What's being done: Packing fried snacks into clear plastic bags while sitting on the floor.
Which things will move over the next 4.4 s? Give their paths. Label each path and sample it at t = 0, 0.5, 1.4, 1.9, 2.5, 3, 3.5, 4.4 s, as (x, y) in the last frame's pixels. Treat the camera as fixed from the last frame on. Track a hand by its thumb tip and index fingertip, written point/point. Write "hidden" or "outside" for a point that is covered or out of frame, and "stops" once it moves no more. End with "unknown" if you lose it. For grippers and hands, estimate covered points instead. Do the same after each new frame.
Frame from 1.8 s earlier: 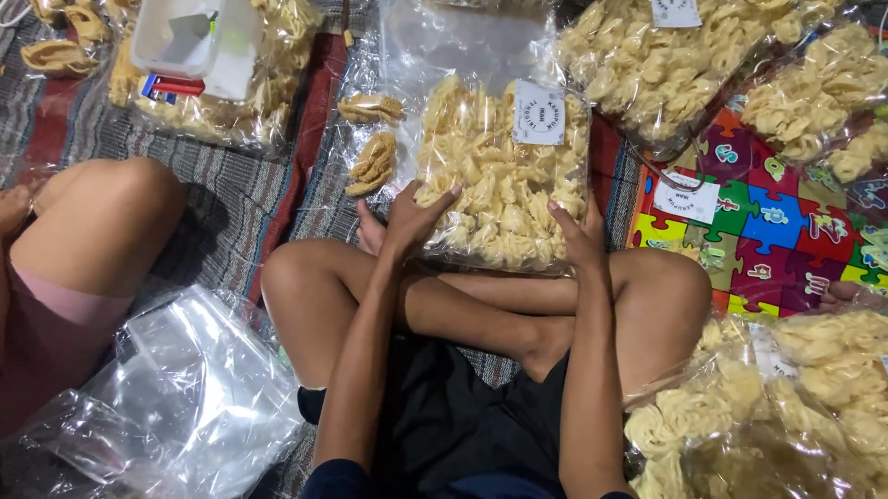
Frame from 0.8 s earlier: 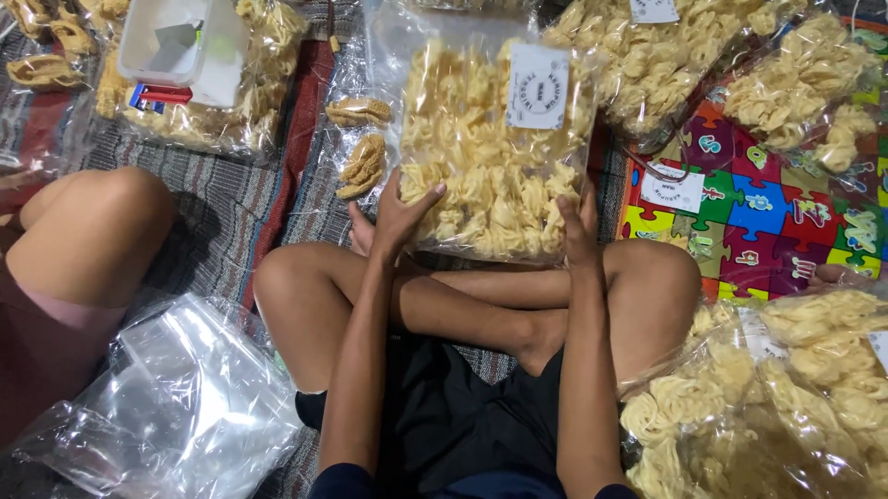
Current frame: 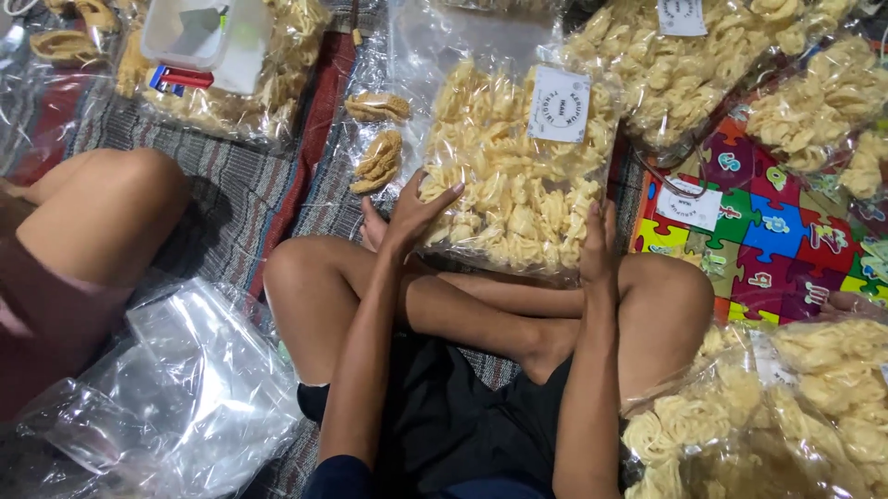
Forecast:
large labeled clear bag of yellow crackers: (518, 169) (526, 134) (536, 155) (509, 192) (536, 205) (546, 107) (541, 182) (674, 10)
left hand: (460, 186)/(425, 166) (454, 193)/(418, 152) (391, 170)/(425, 190) (401, 197)/(376, 189) (436, 190)/(417, 183) (466, 219)/(432, 156) (478, 223)/(491, 204) (485, 238)/(465, 192)
right hand: (597, 209)/(592, 197) (623, 206)/(610, 197) (662, 237)/(648, 252) (644, 222)/(649, 211) (650, 207)/(632, 209) (662, 205)/(619, 191) (636, 207)/(629, 216) (671, 84)/(650, 115)

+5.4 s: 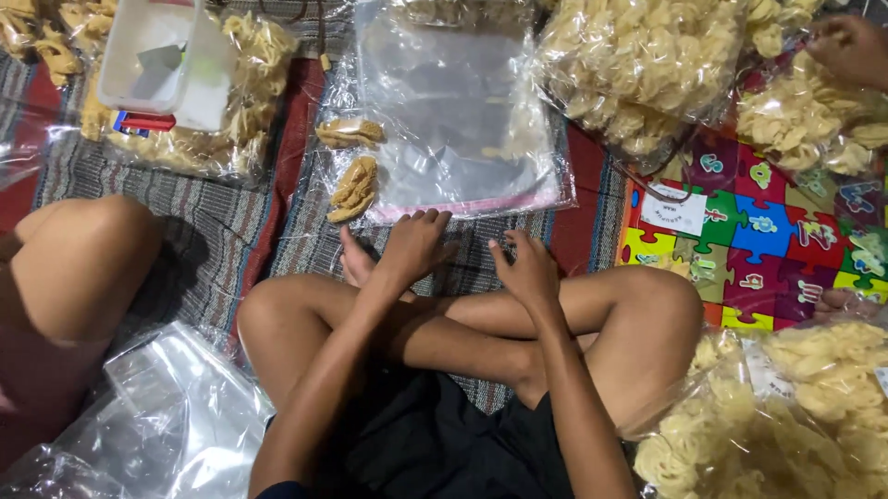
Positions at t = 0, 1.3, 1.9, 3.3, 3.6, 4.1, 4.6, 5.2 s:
large labeled clear bag of yellow crackers: (780, 419) (780, 419) (811, 445) (469, 171) (459, 182) (459, 155) (465, 151) (468, 154)
small clear packet of pale crackers: hidden outside outside outside (503, 456) (465, 425) stops
left hand: (448, 247)/(449, 217) (669, 413)/(656, 368) (674, 421)/(700, 385) (421, 267)/(412, 286) (424, 275)/(413, 293) (420, 269)/(406, 282) (418, 274)/(408, 277) (405, 273)/(403, 247)
right hand: (492, 244)/(504, 235) outside outside/(871, 498) (514, 380)/(520, 352) (444, 306)/(448, 258) (449, 278)/(460, 217) (436, 249)/(450, 209) (471, 259)/(472, 283)

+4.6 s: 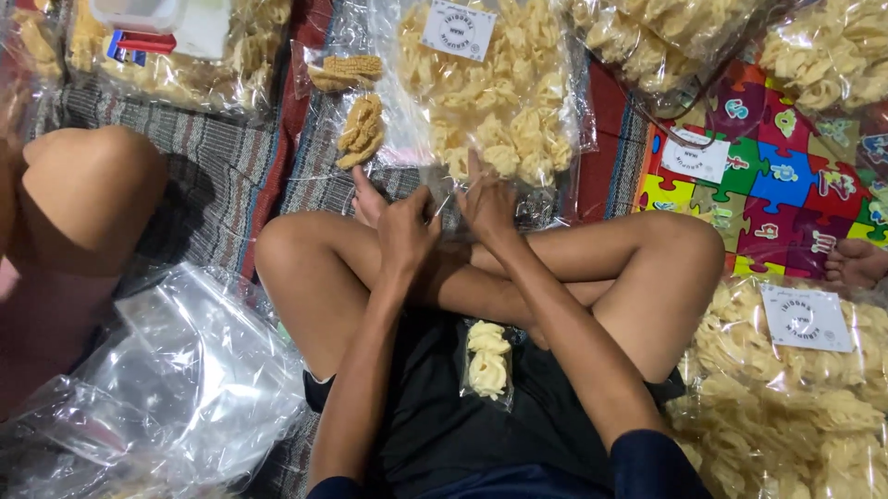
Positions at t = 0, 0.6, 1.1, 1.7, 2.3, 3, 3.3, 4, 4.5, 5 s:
large labeled clear bag of yellow crackers: (488, 86) (493, 86) (500, 100) (500, 92) (486, 90) (494, 96) (493, 90) (479, 73) stops
small clear packet of pale crackers: hidden (674, 462) (674, 462) (654, 487) (544, 274) (493, 217) hidden hidden hidden hidden
left hand: (438, 214)/(429, 216) (427, 211)/(427, 183) (506, 238)/(478, 192) (494, 190)/(465, 164) (497, 180)/(489, 174) (472, 162)/(463, 157) (482, 174)/(450, 148) (488, 170)/(456, 145) (462, 184)/(462, 171) (474, 166)/(456, 146)
right hand: (455, 191)/(471, 149) (492, 200)/(492, 225) (559, 298)/(571, 286) (657, 478)/(660, 440) (561, 292)/(580, 281) (496, 214)/(508, 227) (500, 188)/(496, 199) (497, 217)/(513, 208) (505, 168)/(508, 177) (491, 187)/(501, 193)

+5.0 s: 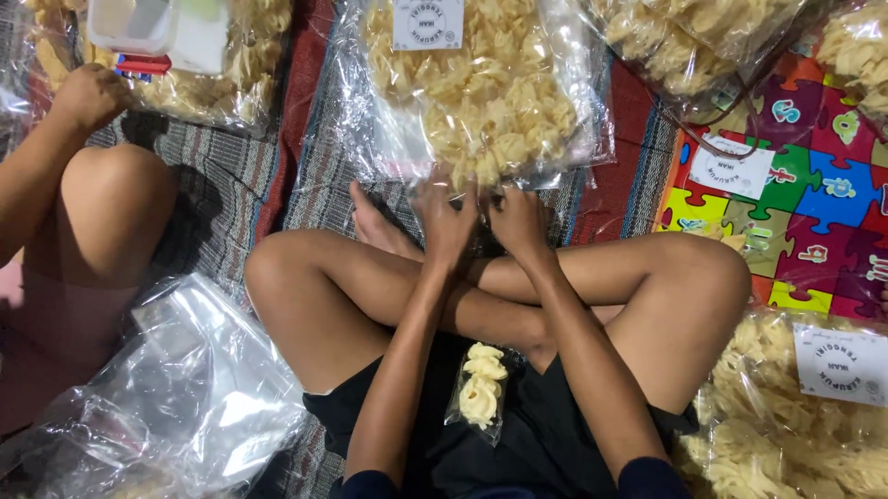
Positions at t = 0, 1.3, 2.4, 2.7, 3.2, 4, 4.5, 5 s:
large labeled clear bag of yellow crackers: (475, 79) (467, 89) (483, 93) (476, 80) (458, 75) (450, 72) (448, 75) (451, 82)
small clear packet of pale crackers: (480, 385) (532, 308) hidden hidden hidden hidden hidden hidden
left hand: (469, 180)/(451, 158) (463, 182)/(447, 164) (461, 230)/(448, 220) (453, 231)/(443, 239) (442, 244)/(435, 237) (568, 162)/(578, 145) (540, 192)/(551, 168) (375, 181)/(376, 181)
right hand: (489, 201)/(500, 207) (547, 345)/(542, 298) (474, 219)/(484, 229) (435, 212)/(446, 200) (448, 186)/(464, 195) (543, 162)/(561, 143) (493, 178)/(513, 138) (414, 231)/(413, 219)

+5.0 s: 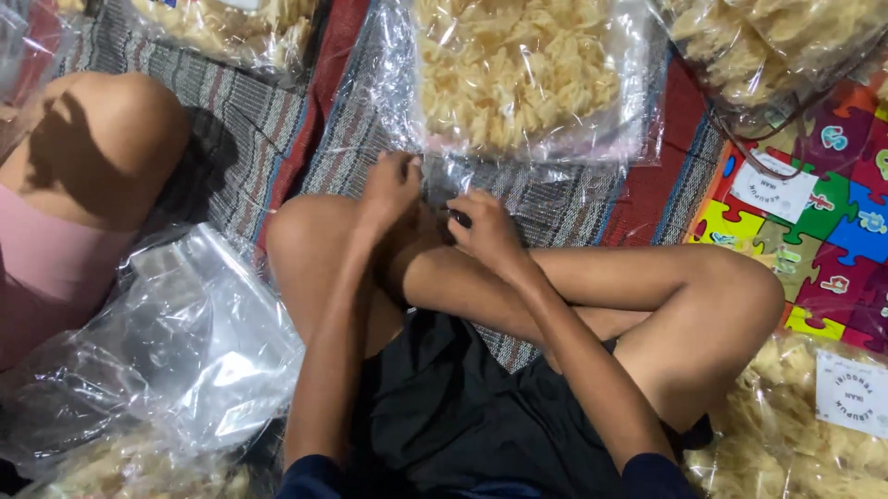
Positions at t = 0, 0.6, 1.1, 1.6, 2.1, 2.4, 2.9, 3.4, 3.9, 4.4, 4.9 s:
large labeled clear bag of yellow crackers: (513, 67) (509, 68) (515, 70) (512, 70) (512, 66) (516, 62) (520, 55) (518, 55) (525, 52) (526, 57) (525, 60)
left hand: (417, 162)/(415, 161) (431, 171)/(422, 167) (439, 166)/(425, 164) (435, 162)/(419, 158) (449, 149)/(419, 140) (471, 126)/(451, 87) (472, 121)/(458, 95) (464, 134)/(456, 97) (445, 161)/(430, 140) (453, 177)/(443, 171) (457, 168)/(446, 175)
right hand: (448, 219)/(448, 207) (438, 221)/(451, 225) (458, 229)/(451, 224) (458, 230)/(457, 223) (458, 229)/(454, 220) (451, 223)/(455, 223) (483, 259)/(489, 258) outside (833, 287)/outside (805, 115)/(744, 162) unknown

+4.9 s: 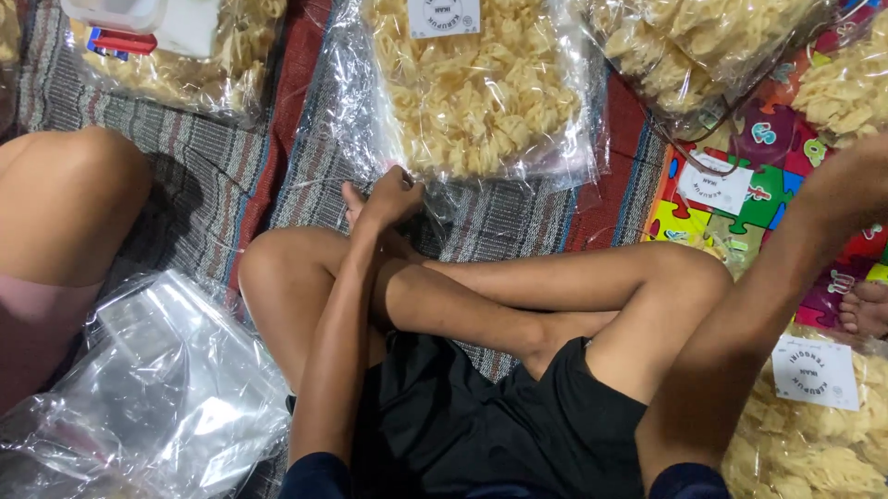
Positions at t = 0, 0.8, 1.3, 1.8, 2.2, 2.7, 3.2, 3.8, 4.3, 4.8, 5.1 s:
large labeled clear bag of yellow crackers: (475, 80) (475, 81) (476, 84) (476, 84) (488, 95) (510, 161) (504, 132) (507, 135) (510, 170) (503, 172) (503, 178)
left hand: (421, 187)/(412, 194) (416, 199)/(413, 200) (414, 195)/(411, 197) (399, 184)/(389, 168) (368, 162)/(370, 134) (303, 68)/(317, 63) (360, 22)/outside (320, 0)/outside (357, 77)/(365, 62) (312, 37)/(327, 35) (316, 63)/(341, 73)

